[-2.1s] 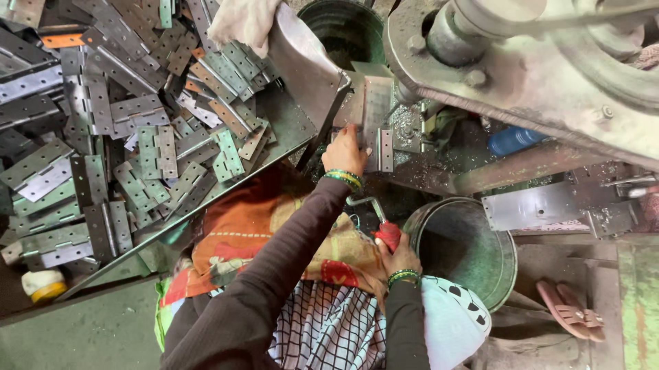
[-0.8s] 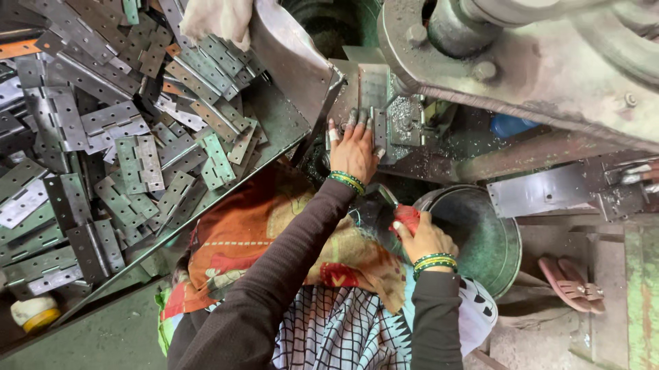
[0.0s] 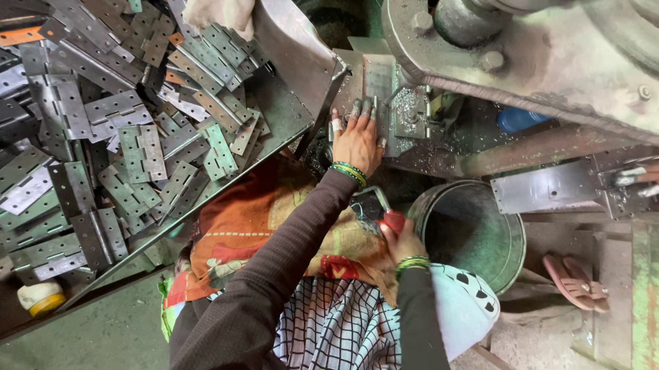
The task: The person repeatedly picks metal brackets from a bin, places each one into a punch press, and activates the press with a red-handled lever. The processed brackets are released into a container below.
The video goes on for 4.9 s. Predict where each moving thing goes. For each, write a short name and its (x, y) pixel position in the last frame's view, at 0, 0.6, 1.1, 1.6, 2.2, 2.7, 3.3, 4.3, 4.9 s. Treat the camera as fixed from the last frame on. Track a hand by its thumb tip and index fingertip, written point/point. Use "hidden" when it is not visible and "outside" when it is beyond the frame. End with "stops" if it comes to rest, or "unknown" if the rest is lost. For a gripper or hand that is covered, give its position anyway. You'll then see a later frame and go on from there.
red-handled press lever: (389, 215) (398, 209) (407, 202) (399, 212) stops
steel hinge bracket: (374, 118) (375, 118) (380, 120) (377, 117) (378, 115) (382, 104) (380, 89) (380, 83) (381, 83)
left hand: (379, 149)/(370, 115) (376, 150)/(369, 119) (380, 153)/(375, 127) (375, 148)/(372, 115) (374, 144)/(374, 117) (375, 133)/(376, 117) (372, 118)/(372, 104) (376, 109)/(373, 94) (373, 105)/(375, 89)
right hand: (387, 226)/(409, 219) (392, 219)/(415, 215) (405, 213)/(429, 210) (392, 225)/(414, 217) (388, 221)/(410, 213) (383, 227)/(407, 219) (386, 222)/(410, 217) (393, 222)/(415, 217) (392, 224)/(412, 217)

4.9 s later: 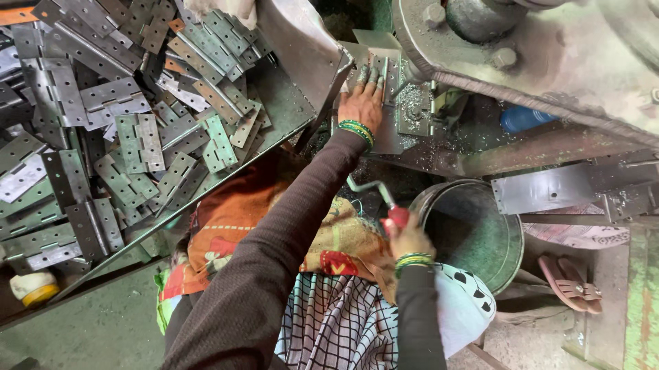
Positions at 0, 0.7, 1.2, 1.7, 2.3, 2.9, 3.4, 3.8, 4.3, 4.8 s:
red-handled press lever: (394, 211) (388, 213) (399, 202) (383, 204) (386, 208) (391, 210) (390, 212) (407, 196) (403, 202) (392, 211)
steel hinge bracket: (385, 78) (384, 76) (382, 112) (388, 137) (378, 132) (380, 114) (381, 112) (384, 105) (384, 100) (386, 98)
left hand: (376, 100)/(378, 84) (371, 97)/(378, 76) (388, 147)/(374, 109) (372, 134)/(378, 122) (388, 149)/(378, 116) (389, 141)/(376, 106) (383, 136)/(378, 110) (380, 131)/(379, 112) (386, 124)/(383, 106) (386, 128)/(384, 105)
right hand: (391, 221)/(411, 214) (381, 220)/(402, 208) (391, 216)/(414, 205) (375, 218)/(396, 210) (378, 221)/(401, 213) (382, 221)/(404, 216) (388, 225)/(410, 216) (405, 214)/(429, 208) (397, 216)/(422, 205) (386, 225)/(412, 218)

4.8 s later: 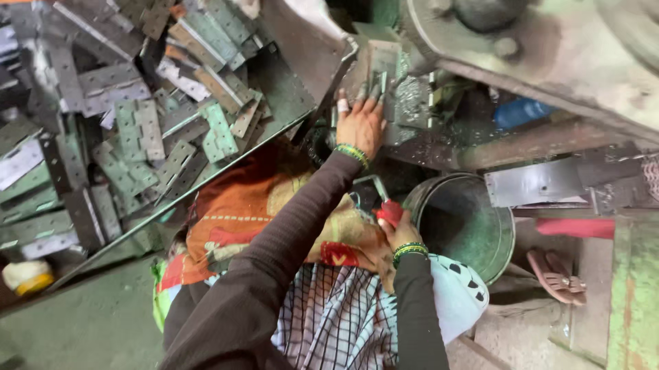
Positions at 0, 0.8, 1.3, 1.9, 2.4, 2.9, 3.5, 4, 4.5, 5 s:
red-handled press lever: (387, 206) (402, 195) (391, 203) (392, 206) (388, 207) (402, 198) (405, 194) (404, 197) (388, 209) (382, 208)
steel hinge bracket: (383, 92) (384, 82) (384, 81) (385, 80) (385, 82) (382, 82) (382, 75) (385, 72) (384, 69) (380, 69)
left hand: (383, 123)/(381, 99) (376, 109)/(379, 88) (381, 110)/(381, 91) (382, 118)/(381, 89) (382, 120)/(379, 92) (375, 116)/(375, 85) (375, 104)/(378, 81) (380, 105)/(379, 77) (380, 104)/(380, 75) (369, 100)/(373, 75)
right hand: (381, 220)/(406, 213) (398, 210)/(421, 207) (387, 212)/(410, 209) (387, 219)/(410, 209) (383, 225)/(406, 216) (399, 220)/(422, 208) (409, 219)/(429, 208) (409, 222)/(427, 209) (387, 230)/(406, 215) (382, 229)/(398, 217)

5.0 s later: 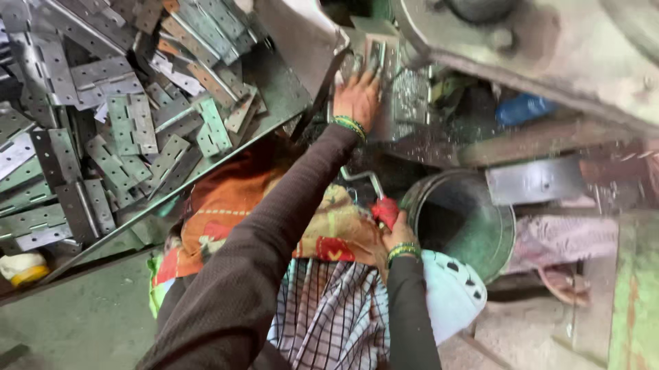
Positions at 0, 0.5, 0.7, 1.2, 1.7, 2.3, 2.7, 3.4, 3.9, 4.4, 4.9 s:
red-handled press lever: (383, 203) (391, 198) (387, 196) (390, 197) (390, 200) (388, 199) (388, 200) (386, 201) (387, 202) (402, 198) (409, 195)
greenish steel hinge bracket: (132, 123) (132, 123) (132, 123) (136, 118) (144, 113) (144, 113) (140, 117) (231, 113) (378, 113) (381, 101) (383, 93)
left hand: (369, 94)/(373, 69) (384, 92)/(375, 62) (367, 118)/(368, 96) (163, 135)/(114, 116) (160, 131)/(142, 116) (162, 134)/(151, 115) (161, 133)/(106, 114) (227, 120)/(223, 113) (384, 150)/(385, 113) (385, 135)/(375, 103) (385, 121)/(381, 94)
right hand: (383, 225)/(398, 213) (387, 217)/(409, 207) (384, 222)/(400, 217) (386, 223)/(404, 216) (386, 224)/(404, 221) (385, 224)/(402, 219) (384, 224)/(403, 217) (382, 225)/(399, 219) (385, 226)/(402, 213) (399, 219)/(422, 209) (404, 212)/(428, 203)

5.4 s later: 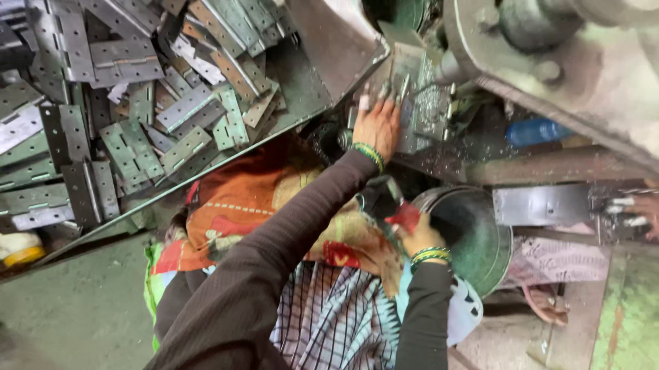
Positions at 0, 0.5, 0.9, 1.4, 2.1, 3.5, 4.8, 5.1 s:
red-handled press lever: (403, 209) (391, 211) (389, 213) (400, 206) (402, 202) (398, 205) (388, 207) (397, 205)
greenish steel hinge bracket: (403, 95) (405, 81) (408, 73) (403, 92) (397, 112) (395, 107) (401, 83) (401, 82)
left hand: (390, 122)/(395, 98) (392, 109)/(399, 90) (399, 100)/(401, 80) (404, 139)/(396, 91) (398, 156)/(389, 110) (391, 141)/(390, 108) (394, 114)/(393, 91) (391, 116)/(393, 93)
right hand: (394, 228)/(420, 215) (383, 226)/(407, 216) (385, 228)/(408, 214) (394, 229)/(418, 218) (392, 219)/(418, 214) (388, 221)/(414, 215) (380, 218)/(404, 217) (389, 218)/(413, 218)

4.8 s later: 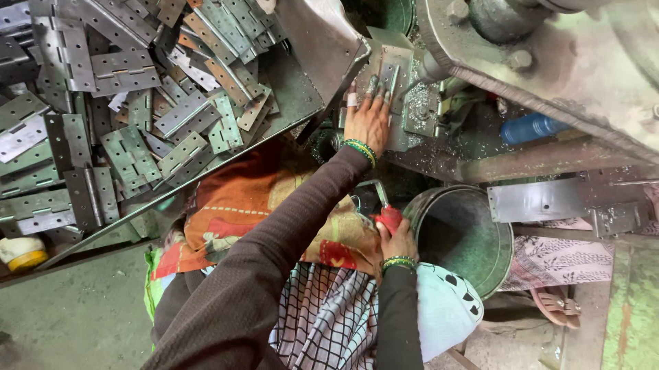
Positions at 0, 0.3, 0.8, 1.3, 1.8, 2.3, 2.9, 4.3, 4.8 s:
gray steel hinge bracket: (186, 118) (186, 118) (186, 118) (186, 118) (186, 118) (176, 109) (206, 95) (390, 111) (391, 112)
left hand: (388, 117)/(386, 95) (385, 120)/(386, 97) (386, 120)/(387, 103) (386, 127)/(383, 102) (227, 116)/(203, 76) (199, 119)/(170, 79) (219, 104)/(193, 96) (398, 141)/(390, 103) (387, 134)/(387, 110)

